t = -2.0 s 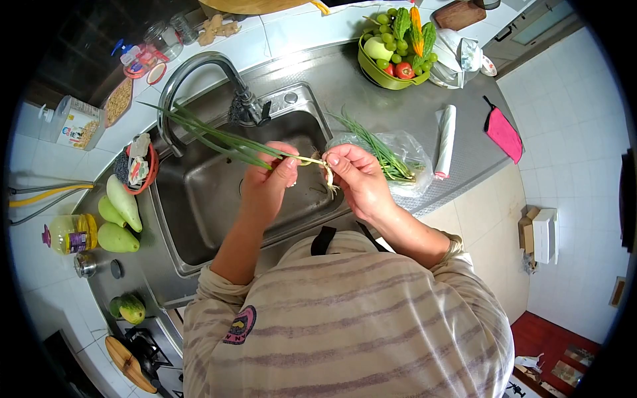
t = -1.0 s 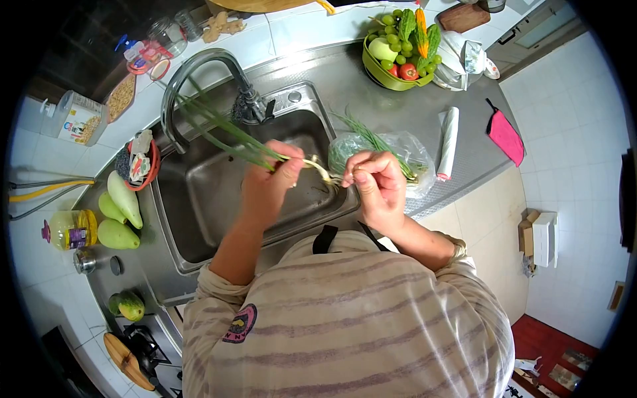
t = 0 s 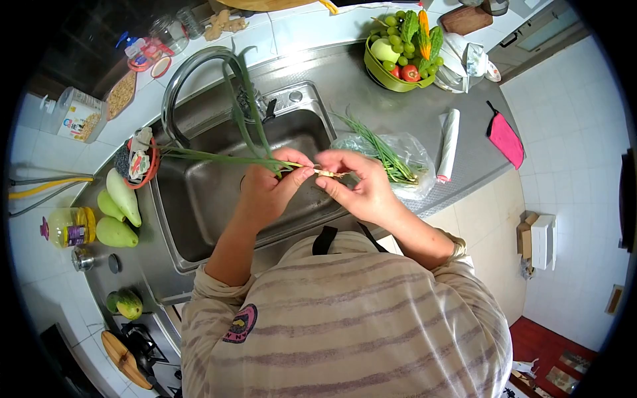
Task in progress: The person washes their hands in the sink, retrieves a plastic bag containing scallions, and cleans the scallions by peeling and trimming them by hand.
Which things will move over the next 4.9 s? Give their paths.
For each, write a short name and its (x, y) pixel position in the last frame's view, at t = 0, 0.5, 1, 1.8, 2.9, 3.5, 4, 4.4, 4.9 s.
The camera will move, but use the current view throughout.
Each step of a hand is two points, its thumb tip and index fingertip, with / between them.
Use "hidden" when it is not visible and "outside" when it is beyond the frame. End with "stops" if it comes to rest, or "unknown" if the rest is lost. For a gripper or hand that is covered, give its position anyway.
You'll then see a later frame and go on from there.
small bunch of scallions: (269, 162) (270, 163) (269, 166) (263, 173) (255, 161) (247, 185) (245, 165) (246, 158) (179, 155)
left hand: (307, 170)/(305, 167) (311, 173)/(307, 170) (308, 172)/(309, 171) (303, 173)/(304, 171) (301, 166)/(304, 162) (306, 171)/(307, 166) (285, 167)/(287, 158) (270, 167)/(272, 160) (183, 151)/(184, 146)
right hand: (321, 180)/(322, 173) (325, 181)/(325, 173) (329, 177)/(332, 174) (333, 182)/(328, 173) (325, 180)/(330, 167) (327, 177)/(328, 172) (341, 153)/(331, 140) (322, 171)/(319, 164) (344, 158)/(338, 152)

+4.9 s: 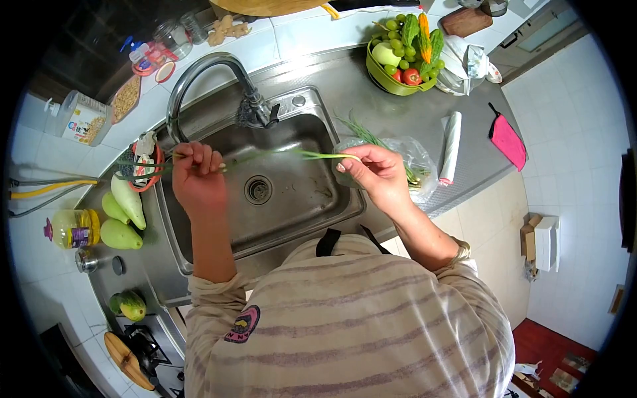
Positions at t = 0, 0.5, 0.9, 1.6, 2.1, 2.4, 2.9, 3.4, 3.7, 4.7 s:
small bunch of scallions: (184, 159) (223, 167) (253, 158) (254, 169) (268, 180) (263, 172) (251, 164) (251, 157) (230, 156) (253, 166)
left hand: (188, 155)/(189, 150) (246, 157)/(258, 155) (295, 169)/(304, 162) (304, 178)/(309, 170) (313, 184)/(317, 176) (312, 184)/(315, 177) (286, 169)/(296, 168) (278, 158)/(287, 158) (254, 151)/(263, 150) (302, 171)/(303, 169)
right hand: (346, 162)/(340, 156) (351, 167)/(350, 153) (335, 182)/(333, 172) (328, 184)/(332, 174) (333, 187)/(328, 180) (331, 182)/(329, 179) (350, 171)/(343, 172) (347, 167)/(344, 169) (339, 166)/(331, 166) (321, 185)/(321, 177)

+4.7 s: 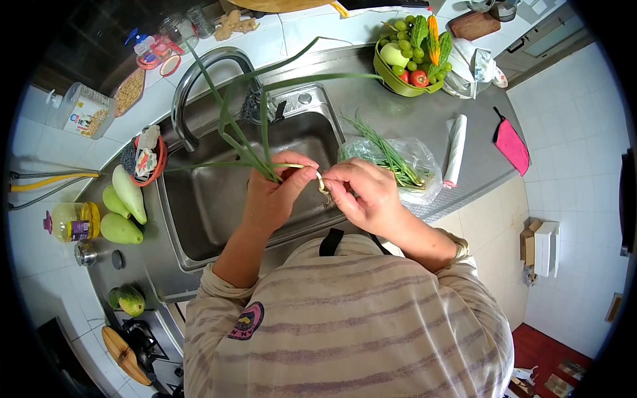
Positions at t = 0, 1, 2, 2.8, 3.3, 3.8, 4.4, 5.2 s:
small bunch of scallions: (261, 164) (261, 174) (269, 160) (284, 151) (327, 161) (312, 152) (287, 144) (270, 161)
large bunch of scallions: (392, 158) (392, 158) (392, 158) (398, 159) (399, 131) (409, 141) (372, 162) (378, 153)
left hand: (311, 171)/(312, 169) (305, 172)/(301, 167) (297, 170)/(300, 168) (298, 164)/(307, 157) (349, 177)/(351, 173) (344, 165)/(344, 167) (319, 159)/(323, 155) (311, 171)/(309, 160)
right hand: (329, 186)/(330, 177) (331, 183)/(334, 175) (333, 188)/(330, 160) (416, 177)/(419, 175) (387, 176)/(388, 175) (379, 178)/(377, 171) (388, 164)/(385, 161) (348, 180)/(352, 160)

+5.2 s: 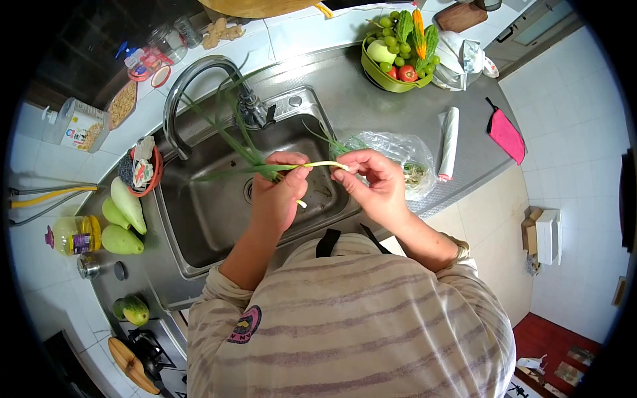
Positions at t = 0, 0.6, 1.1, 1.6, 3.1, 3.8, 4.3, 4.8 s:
left hand: (300, 172)/(297, 161) (287, 170)/(282, 162) (292, 172)/(286, 165) (282, 159)/(283, 157) (286, 173)/(284, 166) (291, 169)/(292, 167) stops
right hand: (337, 178)/(339, 158) (338, 170)/(341, 158) (343, 167)/(341, 157) (342, 173)/(339, 167) (317, 176)/(320, 166) (317, 175)/(319, 168) (318, 175)/(317, 165) (319, 170)/(319, 162)

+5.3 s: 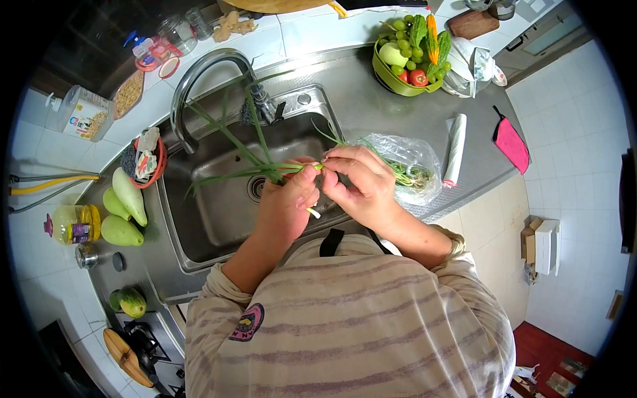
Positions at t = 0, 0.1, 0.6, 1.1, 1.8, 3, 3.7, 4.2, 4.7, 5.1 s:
small bunch of scallions: (269, 169) (269, 170) (259, 166) (253, 169) (257, 175) (253, 176) (235, 178) (234, 177) (243, 179) (252, 184)
left hand: (309, 172)/(313, 165) (310, 172)/(315, 166) (292, 164)/(296, 159) (292, 168)/(291, 164) (296, 173)/(296, 168) (291, 169)/(289, 163) (264, 168)/(266, 161) (262, 168)/(264, 161) (279, 172)/(280, 166) (284, 177)/(286, 173)
right hand: (329, 170)/(330, 163) (329, 169)/(331, 163) (344, 159)/(348, 152) (329, 163)/(329, 153) (322, 166)/(322, 160) (309, 171)/(307, 164) (323, 136)/(324, 136) (315, 154)/(306, 144) (303, 173)/(300, 166) (307, 172)/(310, 165)

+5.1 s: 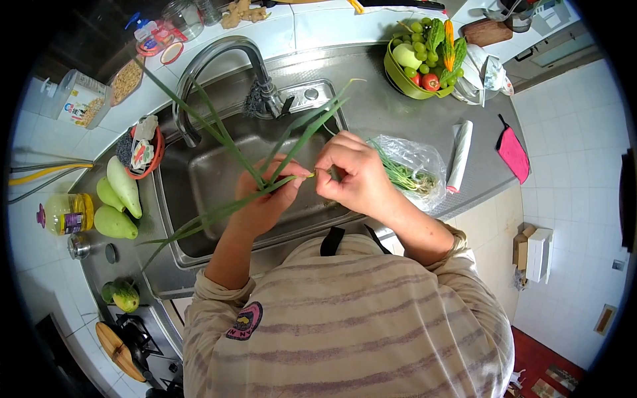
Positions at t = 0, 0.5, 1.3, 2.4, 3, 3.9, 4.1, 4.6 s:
small bunch of scallions: (262, 187) (244, 184) (259, 190) (239, 180) (207, 179) (215, 186) (220, 189) (235, 207)
left hand: (296, 181)/(300, 177) (280, 179)/(284, 176) (292, 186)/(295, 182) (273, 179)/(277, 174) (231, 178)/(235, 173) (222, 182)/(233, 180) (229, 189)/(243, 186) (230, 227)/(221, 208)
right hand: (322, 177)/(326, 171) (337, 144)/(343, 145) (319, 188)/(314, 182) (311, 180)/(310, 178) (310, 183)/(298, 170) (236, 208)/(242, 196) (241, 210)/(240, 201) (246, 217)/(251, 212)

